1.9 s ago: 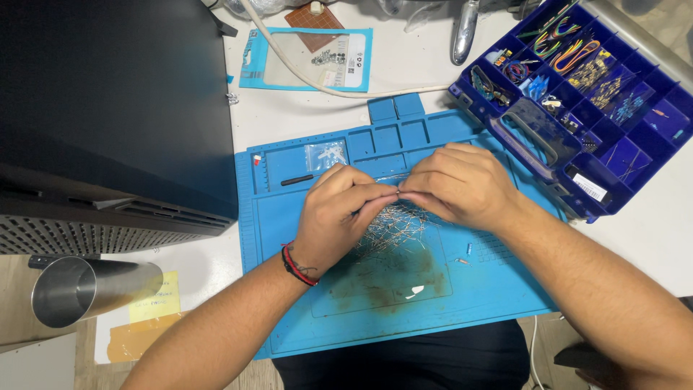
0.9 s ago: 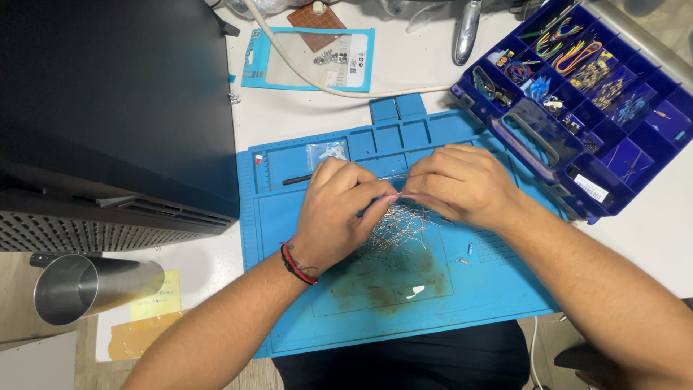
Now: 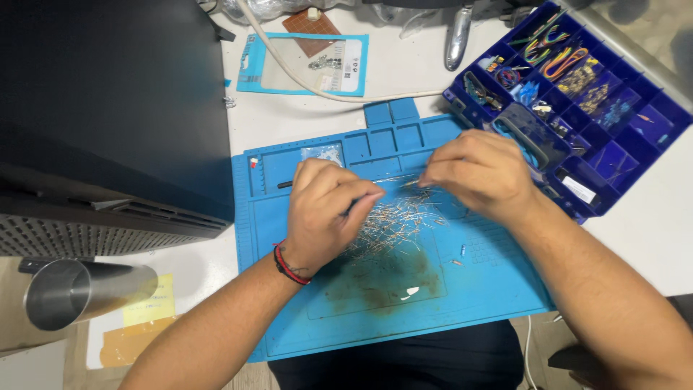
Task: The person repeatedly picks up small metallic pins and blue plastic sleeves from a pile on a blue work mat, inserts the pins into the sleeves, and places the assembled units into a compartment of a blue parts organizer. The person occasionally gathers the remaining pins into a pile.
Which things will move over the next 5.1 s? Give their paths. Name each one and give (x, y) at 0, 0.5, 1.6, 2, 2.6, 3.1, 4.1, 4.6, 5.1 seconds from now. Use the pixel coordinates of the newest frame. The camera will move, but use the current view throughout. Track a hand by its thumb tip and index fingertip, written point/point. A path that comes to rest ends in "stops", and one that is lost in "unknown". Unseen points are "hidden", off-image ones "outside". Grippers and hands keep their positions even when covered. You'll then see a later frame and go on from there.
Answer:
pile of small metal pins and resistors: (390, 222) (390, 222) (340, 231) (384, 229) stops
small resistor with thin metal leads: (412, 183) (619, 88) hidden hidden hidden hidden hidden hidden hidden
small resistor with thin metal leads: hidden hidden hidden hidden hidden (380, 195) (391, 195) (395, 203) (393, 205)
left hand: (379, 191)/(381, 188) (377, 184)/(372, 188) (292, 173)/(311, 168) (330, 180)/(346, 175) (369, 203)/(357, 214) (369, 199)/(370, 202) (381, 192)/(383, 194) (387, 202)/(386, 203) (387, 201)/(386, 202)
right hand: (417, 170)/(422, 178) (661, 72)/(647, 72) (378, 273)/(345, 224) (384, 222)/(370, 194) (413, 162)/(403, 155) (385, 194)/(392, 190) (392, 192)/(394, 190) (396, 202)/(395, 201) (396, 203)/(395, 201)

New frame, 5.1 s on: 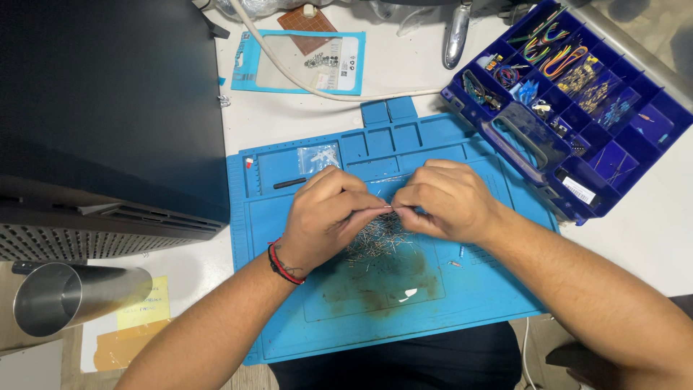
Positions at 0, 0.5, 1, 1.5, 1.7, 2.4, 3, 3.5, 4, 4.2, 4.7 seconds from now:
small resistor with thin metal leads: (391, 207) (390, 202) (391, 204) (393, 204) (393, 203) (395, 205) (393, 209) (397, 199) (600, 75) (624, 78) hidden
left hand: (385, 203)/(384, 203) (383, 199)/(387, 204) (383, 200)/(387, 203) (389, 205)/(394, 200) (387, 205)/(394, 202) (388, 205)/(393, 201) (388, 205)/(390, 207) (384, 201)/(387, 200) (378, 193)/(375, 193) (379, 193)/(375, 194) (370, 191)/(373, 193)
right hand: (394, 204)/(393, 202) (398, 200)/(395, 199) (395, 203)/(393, 198) (397, 200)/(396, 200) (396, 200)/(395, 198) (400, 195)/(403, 198) (400, 201)/(399, 206) (408, 187)/(413, 194) (631, 56)/(628, 68) (661, 71)/(661, 65) (585, 70)/(592, 58)

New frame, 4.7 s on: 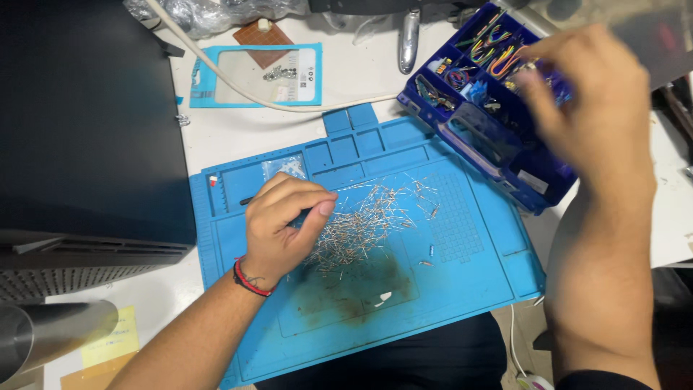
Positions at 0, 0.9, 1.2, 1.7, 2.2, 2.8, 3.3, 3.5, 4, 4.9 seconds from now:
pile of small metal pins and resistors: (353, 229) (353, 229) (353, 229) (311, 250) (336, 254) (321, 264) (330, 265) (341, 259) (352, 239) (343, 237)
left hand: (330, 201)/(334, 203) (261, 175)/(296, 205) (252, 172)/(292, 204) (258, 192)/(284, 191) (340, 244)/(295, 205) (337, 280)/(290, 232) (346, 278)/(321, 245) (345, 276)/(313, 237) (347, 284)/(342, 242) (358, 314)/(323, 247)
right hand: (521, 69)/(527, 58) (363, 215)/(373, 183) (353, 246)/(352, 199) (353, 243)/(341, 225) (355, 205)/(349, 197) (353, 254)/(335, 211) (360, 228)/(368, 224) (392, 174)/(379, 167) (374, 283)/(387, 212) (384, 321)/(390, 236)

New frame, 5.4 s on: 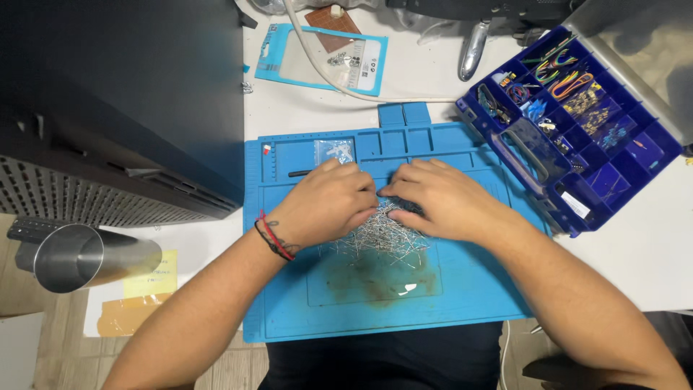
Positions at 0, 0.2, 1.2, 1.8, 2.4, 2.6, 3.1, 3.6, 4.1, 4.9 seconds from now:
pile of small metal pins and resistors: (379, 232) (386, 222) (393, 215) stops
small blue resistor with metal leads: hidden hidden hidden (378, 203) (382, 197) (382, 193) (388, 186) (395, 194) (398, 200) (400, 212)
left hand: (370, 213)/(366, 209) (369, 208)/(364, 207) (370, 202)/(361, 208) (372, 205)/(367, 203) (371, 193)/(369, 195) (375, 190)/(376, 194) (378, 196)/(383, 177) (389, 198)/(393, 194) (391, 202)/(395, 200) (396, 209)/(397, 207)
right hand: (390, 215)/(391, 199) (396, 208)/(397, 202) (394, 206)/(396, 203) (385, 205)/(388, 202) (390, 206)/(389, 186) (388, 202)/(386, 187) (404, 181)/(405, 181) (395, 193)/(399, 196) (397, 199)/(402, 199) (397, 212)/(405, 217)

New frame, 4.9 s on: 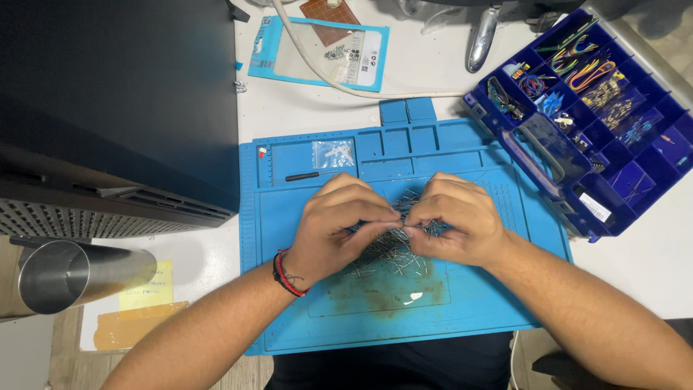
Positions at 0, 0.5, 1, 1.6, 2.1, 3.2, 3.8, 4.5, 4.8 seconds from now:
small blue resistor with metal leads: (403, 223) (402, 219) (402, 213) (402, 211) (401, 212) (399, 210) (430, 182) hidden hidden
left hand: (397, 220)/(399, 219) (395, 218)/(403, 217) (396, 217)/(400, 212) (395, 215)/(397, 214) (397, 217)/(401, 209) (390, 212)/(394, 209) (376, 195)/(377, 190) (383, 202)/(380, 201) (383, 201)/(380, 200)
right hand: (399, 222)/(408, 227) (401, 213)/(406, 221) (403, 207)/(403, 209) (405, 204)/(407, 207) (404, 207)/(407, 212) (405, 204)/(408, 201) (463, 167)/(446, 176) outside outside

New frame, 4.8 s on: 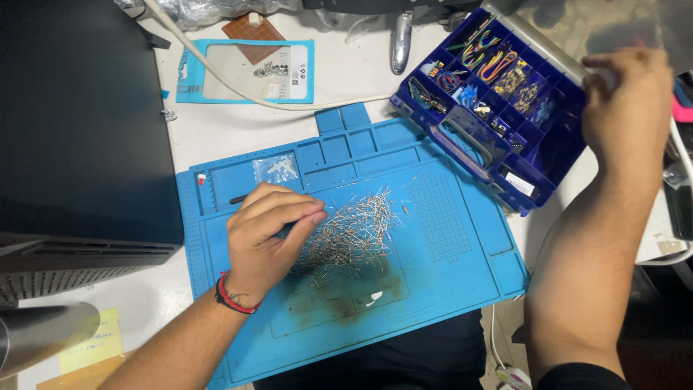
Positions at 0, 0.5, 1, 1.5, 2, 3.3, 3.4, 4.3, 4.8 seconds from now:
small resistor with thin metal leads: hidden hidden hidden hidden (337, 211) (341, 221) (341, 222) (350, 233) (349, 233)
left hand: (324, 212)/(320, 211) (332, 215)/(332, 202) (327, 210)/(327, 199) (328, 209)/(327, 194) (328, 214)/(331, 210) (333, 223)/(335, 222) (332, 224)/(332, 222) (342, 236)/(344, 236) (343, 235)/(343, 235)
right hand: (590, 78)/(586, 60) (390, 176)/(387, 175) (351, 181)/(359, 183) (352, 182)/(357, 176) (341, 209)/(347, 208) (348, 211)/(351, 213) (349, 213)/(353, 216) (348, 230)/(359, 228) (350, 229)/(358, 229)

